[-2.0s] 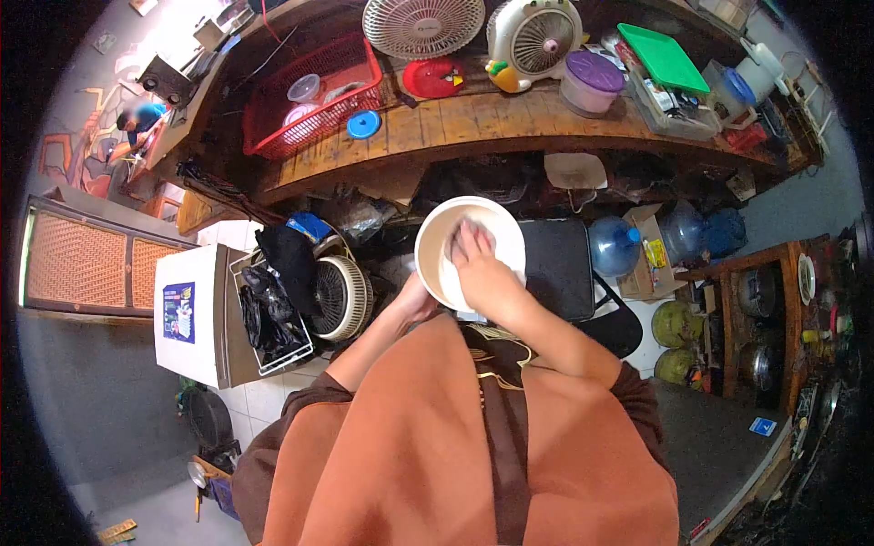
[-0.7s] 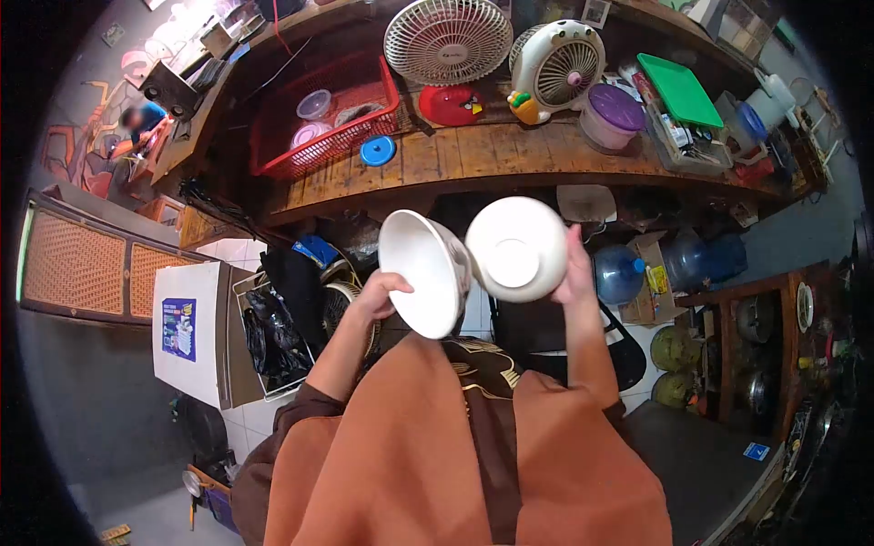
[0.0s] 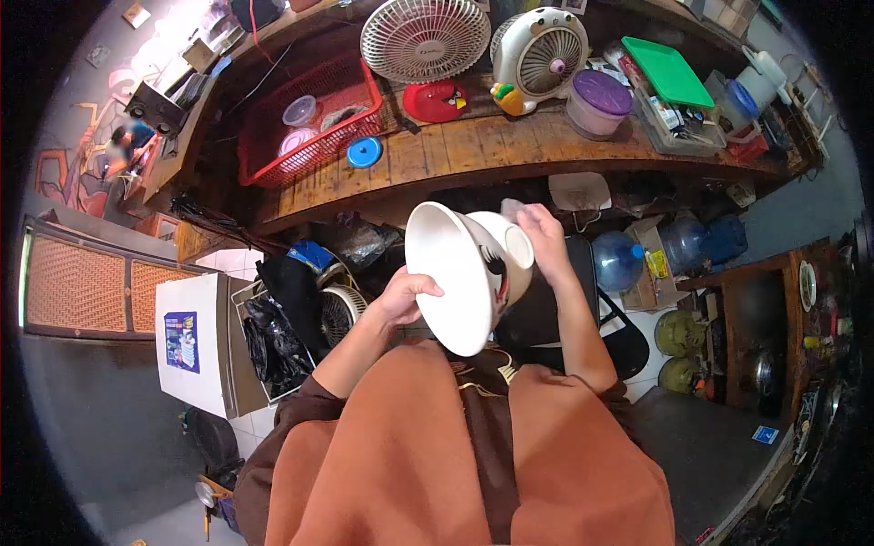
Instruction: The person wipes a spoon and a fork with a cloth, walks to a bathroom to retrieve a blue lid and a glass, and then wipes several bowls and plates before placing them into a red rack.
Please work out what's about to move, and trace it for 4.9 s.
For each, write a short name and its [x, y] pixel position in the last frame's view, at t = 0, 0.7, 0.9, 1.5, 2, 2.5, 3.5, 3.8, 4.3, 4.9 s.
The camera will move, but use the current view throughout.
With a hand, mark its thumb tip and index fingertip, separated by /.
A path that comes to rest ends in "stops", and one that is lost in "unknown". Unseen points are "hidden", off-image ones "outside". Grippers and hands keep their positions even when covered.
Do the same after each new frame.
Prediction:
cream plastic bowl: [503, 251] [463, 248] [420, 221] [326, 178] [324, 84] stops
white ceramic rooster bowl: [452, 277] [410, 266] [393, 271] [294, 238] [321, 197] [338, 195] [399, 216] [396, 197] [392, 202] [402, 199]
red-striped dish cloth: [513, 210] [487, 224] [415, 200] [369, 165] [327, 104] [328, 117] [420, 188] [381, 213] [414, 191] [400, 203]
left hand: [437, 292]/[457, 266] [402, 283]/[417, 256] [380, 287]/[392, 260] [279, 262]/[291, 243] [302, 213]/[309, 205] [306, 202]/[326, 203] [368, 201]/[383, 203] [361, 190]/[379, 192] [360, 194]/[379, 197] [362, 182]/[389, 191]
right hand: [517, 217]/[511, 217] [485, 229]/[480, 215] [414, 236]/[409, 215] [348, 165]/[346, 160] [332, 97]/[330, 98] [320, 138]/[316, 117] [400, 235]/[403, 199] [396, 215]/[382, 208] [391, 228]/[402, 204] [391, 245]/[376, 212]

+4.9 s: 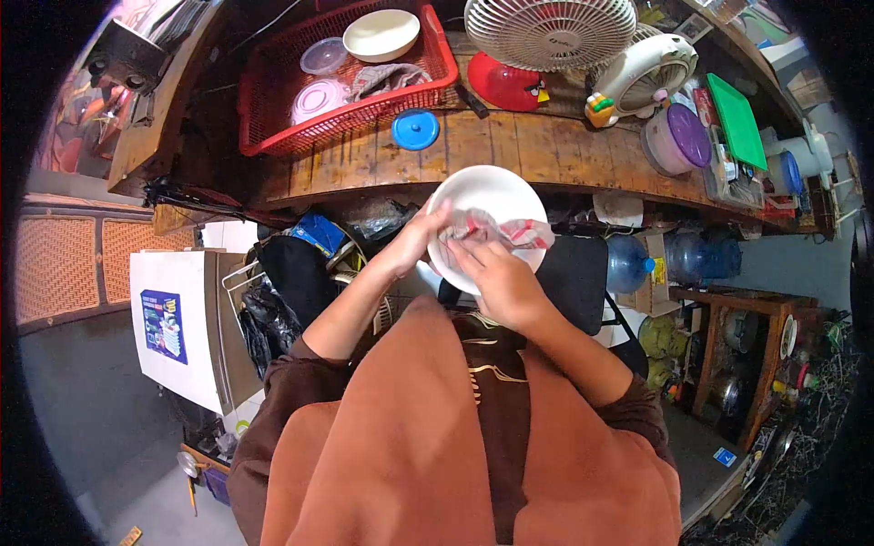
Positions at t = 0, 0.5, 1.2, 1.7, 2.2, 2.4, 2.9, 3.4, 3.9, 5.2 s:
white ceramic rooster bowl: [486, 225] [493, 218] [483, 233] [478, 211] [470, 255] [477, 236] [449, 203] [376, 22] [385, 28] [406, 39]
red-striped dish cloth: [489, 235] [569, 223] [515, 197] [489, 231] [494, 258] [511, 238] [472, 268] [451, 223] [451, 215] [624, 382]
left hand: [439, 194]/[463, 203] [429, 188]/[471, 188] [456, 205]/[477, 216] [421, 188]/[456, 186] [451, 212]/[467, 217] [436, 203]/[462, 213] [453, 259]/[450, 236] [366, 47]/[375, 36] [382, 53]/[391, 43] [624, 382]/[636, 372]
right hand: [470, 286]/[457, 242] [546, 223]/[559, 205] [473, 213]/[480, 184] [470, 270]/[468, 245] [472, 221]/[463, 193] [509, 185]/[487, 183] [498, 212]/[466, 207] [471, 199]/[445, 194] [470, 189]/[445, 191] [636, 389]/[636, 385]

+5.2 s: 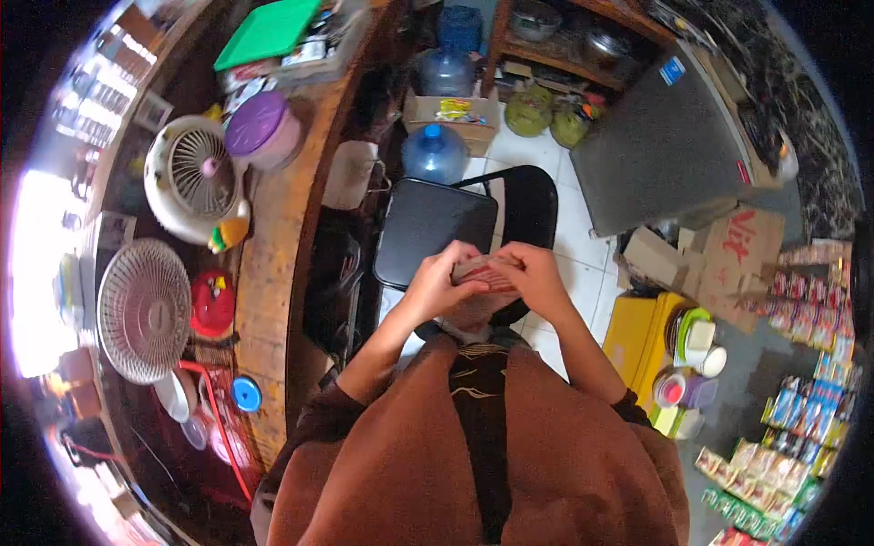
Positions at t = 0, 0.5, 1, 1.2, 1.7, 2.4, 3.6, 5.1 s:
red-striped dish cloth: [481, 280] [530, 244] [576, 223] [551, 207] [508, 197] [533, 210] hidden hidden
left hand: [480, 279]/[474, 259] [496, 198]/[502, 196] [565, 176]/[565, 171] [493, 175]/[493, 172] [532, 166]/[532, 158] [491, 269]/[495, 272] [689, 327]/[692, 320] [722, 347]/[715, 349]
right hand: [494, 265]/[494, 258] [565, 263]/[564, 260] [592, 241]/[590, 237] [567, 241]/[563, 233] [544, 248]/[546, 240] [525, 260]/[539, 254] [640, 425]/[639, 424] [698, 364]/[692, 369]

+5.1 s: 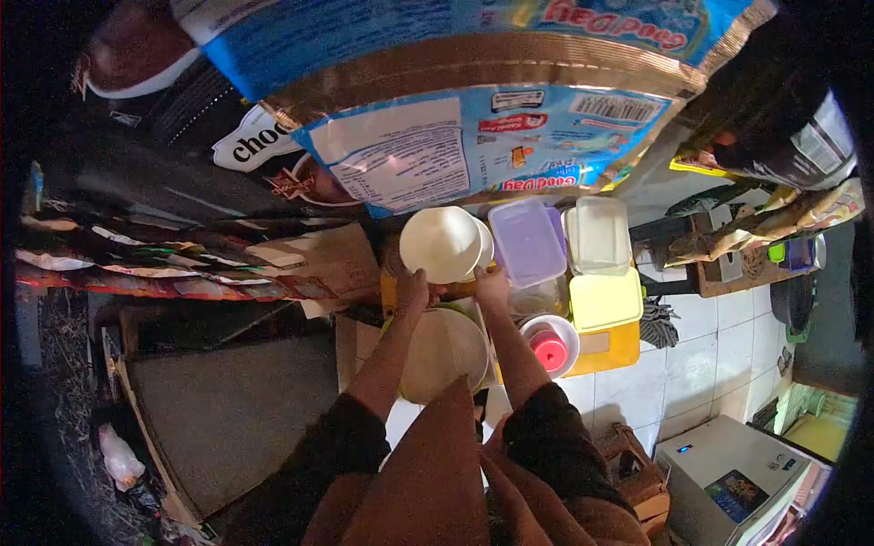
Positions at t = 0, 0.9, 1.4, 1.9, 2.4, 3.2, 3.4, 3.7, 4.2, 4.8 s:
cream plastic bowl: [440, 244] [500, 372] outside outside outside hidden hidden hidden hidden hidden
cream plastic bowl: [482, 247] [605, 442] outside outside hidden hidden hidden hidden hidden hidden
left hand: [420, 265]/[433, 272] [451, 393]/[442, 403] [621, 543]/[614, 542] outside outside unknown
right hand: [477, 270]/[492, 267] [563, 428]/[570, 411] outside outside outside unknown

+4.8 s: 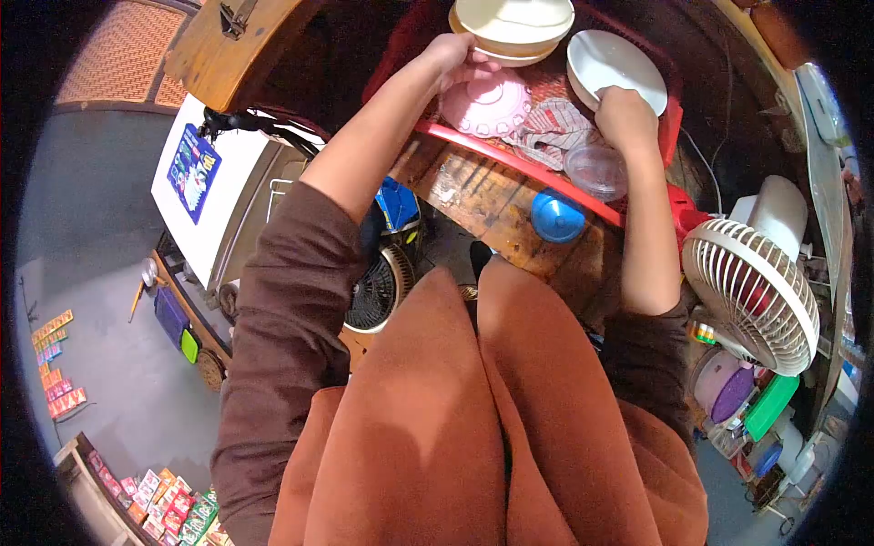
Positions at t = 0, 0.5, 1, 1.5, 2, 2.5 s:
cream plastic bowl: hidden [591, 98] [591, 98] [601, 107] [496, 11] [506, 14]
white ceramic rooster bowl: [616, 72] [612, 49] [612, 53] [666, 84] [604, 71] [611, 80]
left hand: [473, 40]/[487, 47] [485, 44]/[490, 59] [489, 27]/[479, 41] [551, 88]/[535, 83] [452, 17]/[456, 26] [459, 55]/[450, 65]
right hand: [605, 106]/[603, 102] [632, 71]/[637, 64] [644, 63]/[645, 54] [704, 93]/[694, 89] [583, 73]/[600, 69] [538, 86]/[555, 75]

